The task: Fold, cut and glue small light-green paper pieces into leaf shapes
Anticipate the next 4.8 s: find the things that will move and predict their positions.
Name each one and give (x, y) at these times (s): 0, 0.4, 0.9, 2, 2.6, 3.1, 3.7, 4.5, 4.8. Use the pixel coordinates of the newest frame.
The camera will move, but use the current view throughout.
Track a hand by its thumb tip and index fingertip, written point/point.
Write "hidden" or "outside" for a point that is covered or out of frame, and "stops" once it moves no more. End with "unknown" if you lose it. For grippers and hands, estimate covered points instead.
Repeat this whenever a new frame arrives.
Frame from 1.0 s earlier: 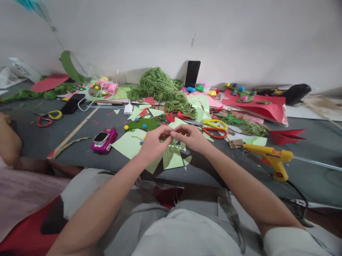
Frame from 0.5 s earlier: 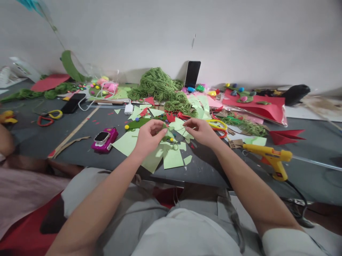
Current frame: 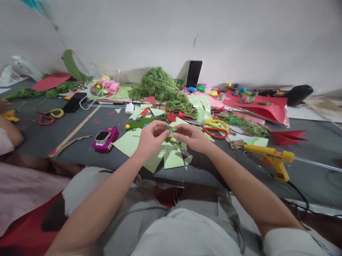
green yarn sprig with small yellow and blue pom-poms: (172, 135) (172, 136) (174, 138) (173, 137) (173, 137) (176, 144) (172, 138) (173, 137) (178, 142)
left hand: (171, 132)/(167, 128) (171, 131)/(167, 126) (177, 143)/(173, 136) (174, 137)/(171, 134) (173, 131)/(167, 128) (177, 150)/(175, 144) (172, 135)/(168, 133) (173, 133)/(167, 131) (180, 147)/(176, 142)
right hand: (174, 135)/(172, 133) (174, 134)/(176, 137) (177, 138)/(176, 139) (174, 135)/(175, 139) (177, 137)/(175, 140) (179, 143)/(179, 146) (177, 142)/(176, 145) (180, 140)/(176, 143) (179, 144)/(178, 148)

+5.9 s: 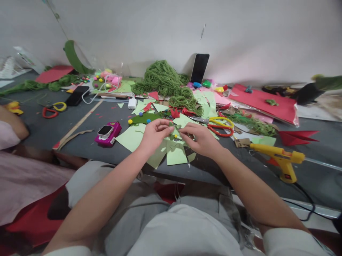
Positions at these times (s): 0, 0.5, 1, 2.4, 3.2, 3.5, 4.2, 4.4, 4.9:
left hand: (177, 128)/(169, 126) (181, 136)/(173, 131) (179, 141)/(175, 138) (182, 139)/(176, 135) (176, 129)/(171, 128) (179, 128)/(171, 127) (178, 138)/(174, 135) (177, 132)/(172, 130) (181, 136)/(174, 132)
right hand: (182, 135)/(178, 136) (182, 138)/(185, 143) (180, 140)/(180, 142) stops

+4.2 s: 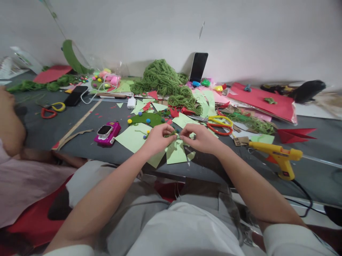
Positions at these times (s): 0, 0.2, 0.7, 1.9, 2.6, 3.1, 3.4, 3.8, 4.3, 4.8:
left hand: (178, 137)/(173, 134) (177, 131)/(172, 130) (181, 135)/(174, 132) (184, 143)/(177, 139) (179, 131)/(173, 130) (183, 144)/(178, 140) (179, 139)/(174, 136) (179, 132)/(174, 130) (183, 145)/(179, 140) (179, 137)/(174, 135)

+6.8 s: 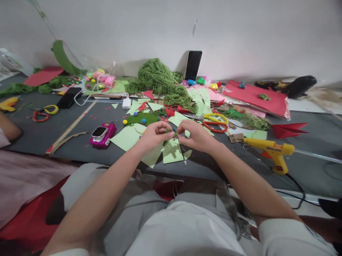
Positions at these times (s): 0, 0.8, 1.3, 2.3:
left hand: (177, 135)/(171, 133) (177, 143)/(173, 139) (175, 141)/(171, 135) (170, 131)/(170, 128)

